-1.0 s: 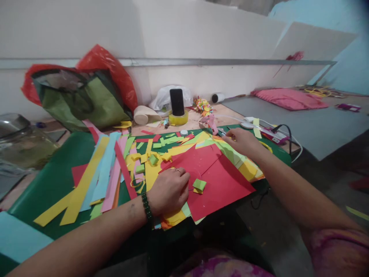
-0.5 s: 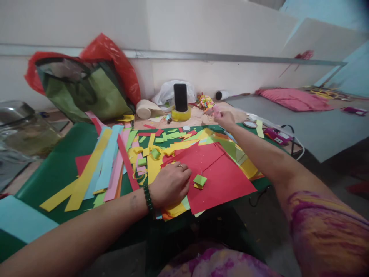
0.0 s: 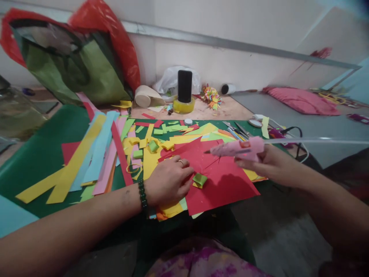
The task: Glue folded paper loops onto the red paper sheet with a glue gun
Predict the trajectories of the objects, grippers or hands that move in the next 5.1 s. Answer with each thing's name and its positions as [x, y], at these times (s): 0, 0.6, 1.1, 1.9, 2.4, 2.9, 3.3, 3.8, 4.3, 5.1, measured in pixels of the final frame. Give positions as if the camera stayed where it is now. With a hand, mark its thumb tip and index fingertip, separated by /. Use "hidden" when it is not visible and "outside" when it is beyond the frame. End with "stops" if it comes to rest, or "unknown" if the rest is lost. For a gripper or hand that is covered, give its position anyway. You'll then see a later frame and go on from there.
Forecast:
pink hot glue gun: [223, 124] [224, 163] [225, 162] [229, 155] [241, 153] [230, 117] [223, 120] [227, 120] stops
green folded paper loop: [153, 146] [153, 146] [153, 146] [153, 146] [153, 146] [153, 146] [153, 146] [153, 146] [169, 137] [202, 170]
left hand: [192, 179]/[190, 179] [193, 179]/[189, 180] [193, 179]/[189, 180] [189, 180]/[186, 177] [187, 180]/[186, 176] [189, 181]/[185, 180] [192, 181]/[186, 180] [189, 183]/[188, 179] [162, 145]/[164, 129] [186, 182]/[187, 182]

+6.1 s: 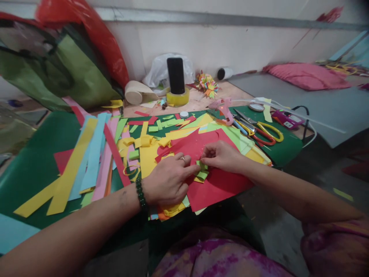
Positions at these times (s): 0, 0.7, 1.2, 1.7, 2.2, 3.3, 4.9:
pink hot glue gun: [224, 108] [224, 108] [224, 108] [224, 108] [224, 108] [224, 108] [252, 92]
green paper loop on yellow strip: [201, 175] [201, 175] [201, 175] [201, 175] [201, 175] [196, 176] [186, 181]
green folded paper loop: [202, 166] [202, 167] [201, 166] [200, 167] [202, 165] [199, 167] [196, 177]
left hand: [185, 181]/[195, 175] [185, 177]/[194, 175] [181, 179]/[194, 166] [182, 179]/[193, 166] [182, 179]/[193, 165] [184, 171]/[181, 171] [180, 170]/[185, 173]
right hand: [202, 161]/[204, 162] [201, 161]/[202, 162] [207, 164]/[203, 169] [204, 167]/[206, 171] [219, 153]/[209, 157] [213, 162]/[199, 159] [235, 108]/[245, 114]

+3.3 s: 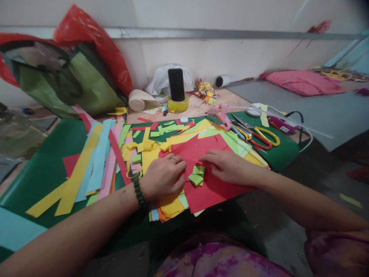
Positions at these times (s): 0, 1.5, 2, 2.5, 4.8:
pink hot glue gun: [221, 114] [247, 100] [224, 165] hidden [223, 115]
green paper loop on yellow strip: [196, 179] [186, 184] stops
green folded paper loop: [199, 170] [195, 180] stops
left hand: [184, 174]/[182, 174] [180, 174]/[185, 176] [181, 176]/[185, 177] [182, 178]/[186, 178] [182, 180]/[182, 182]
right hand: [212, 166]/[199, 163] [232, 114]/[241, 120] [219, 179]/[238, 184] unknown

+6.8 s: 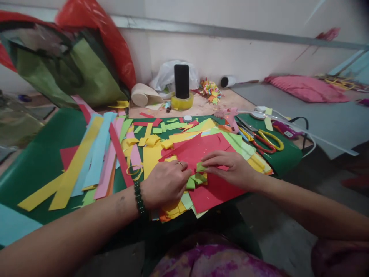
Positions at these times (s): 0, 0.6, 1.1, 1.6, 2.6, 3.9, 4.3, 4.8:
green folded paper loop: [201, 167] [203, 172] stops
right hand: [205, 168]/[200, 170] [205, 174]/[202, 176] [205, 175]/[201, 177] [205, 176]/[200, 177] [209, 178]/[202, 178] [211, 170]/[207, 171] [209, 171]/[205, 173] [207, 173]/[205, 176]

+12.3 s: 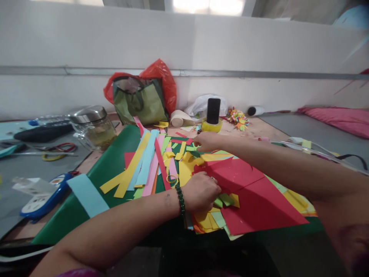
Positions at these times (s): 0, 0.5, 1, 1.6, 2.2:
green folded paper loop: [195, 145] [192, 139] [210, 148] stops
left hand: [211, 198]/[212, 199] [212, 196]/[213, 198] [211, 149]/[206, 150] [214, 152]/[208, 155] [215, 154]/[205, 155]
right hand: [198, 152]/[196, 149] [194, 140]/[194, 143] [215, 147]/[212, 150] [211, 149]/[207, 147] [215, 150]/[213, 142]

